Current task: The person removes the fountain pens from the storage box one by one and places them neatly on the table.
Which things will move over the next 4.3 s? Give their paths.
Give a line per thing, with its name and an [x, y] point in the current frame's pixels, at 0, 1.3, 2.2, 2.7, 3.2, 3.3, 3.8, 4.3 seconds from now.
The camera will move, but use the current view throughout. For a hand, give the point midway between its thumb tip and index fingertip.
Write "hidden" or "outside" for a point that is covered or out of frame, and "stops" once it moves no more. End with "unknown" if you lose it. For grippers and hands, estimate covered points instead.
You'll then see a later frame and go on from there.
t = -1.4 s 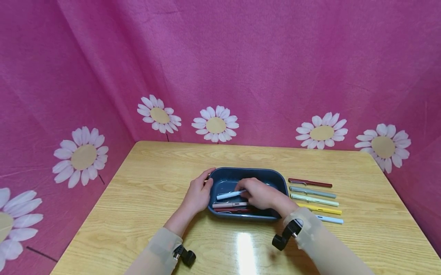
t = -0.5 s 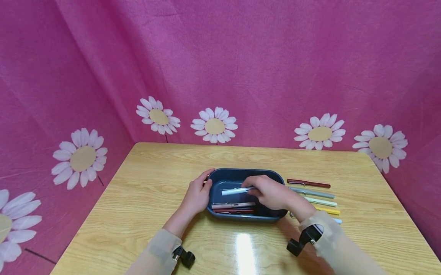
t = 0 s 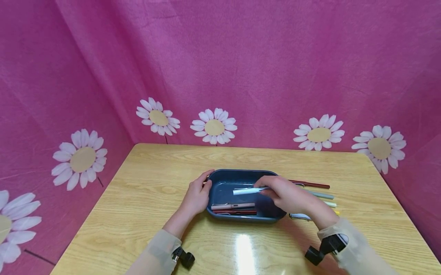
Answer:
light blue fountain pen: [254, 190] [317, 204] [330, 224] [325, 231] [326, 231] stops
right hand: [258, 189] [303, 203] [317, 219] [313, 225] [314, 227] [314, 227] [315, 226] [312, 218]

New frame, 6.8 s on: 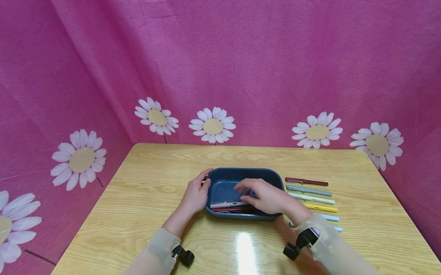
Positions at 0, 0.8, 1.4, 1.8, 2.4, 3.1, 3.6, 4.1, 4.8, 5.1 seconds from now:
pale pink fountain pen: [231, 204] [231, 204] [229, 204] [229, 202] [233, 193] [249, 192] [264, 195] [279, 200] [305, 209] [312, 215]
right hand: [240, 192] [233, 196] [233, 198] [236, 198] [237, 191] [253, 191] [267, 194] [282, 200] [305, 210] [312, 215]

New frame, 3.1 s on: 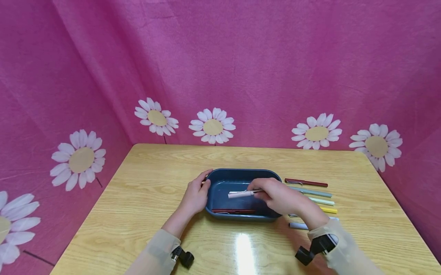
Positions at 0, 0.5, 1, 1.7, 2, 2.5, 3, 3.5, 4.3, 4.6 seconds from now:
pale pink fountain pen: [249, 192] [264, 196] [281, 201] [309, 211] [318, 218] [326, 231] [328, 242] [327, 242] [331, 243] [332, 244]
right hand: [253, 192] [267, 195] [281, 201] [305, 210] [312, 216] [317, 228] [315, 236] [314, 236] [316, 235] [313, 233]

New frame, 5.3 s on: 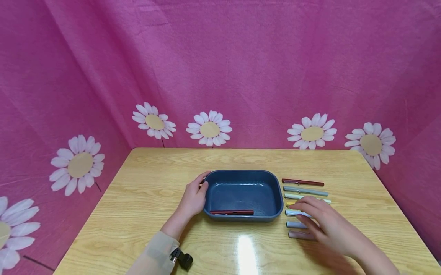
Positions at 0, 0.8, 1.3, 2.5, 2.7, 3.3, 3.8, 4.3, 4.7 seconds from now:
dark red fountain pen: [232, 212] [232, 212] [232, 212] [232, 212] [230, 212] [229, 209] [231, 204] [233, 196] [235, 195]
right hand: [292, 211] [264, 197] [250, 195] [233, 205] [234, 207] [235, 207] [237, 201] [237, 194] [239, 193]

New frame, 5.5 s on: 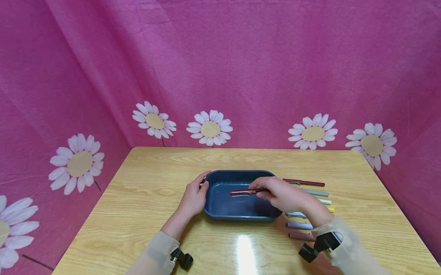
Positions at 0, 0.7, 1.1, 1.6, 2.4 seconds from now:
dark red fountain pen: [251, 192] [269, 197] [281, 209] [298, 226] [316, 250]
right hand: [254, 191] [271, 197] [281, 209] [297, 227] [311, 247]

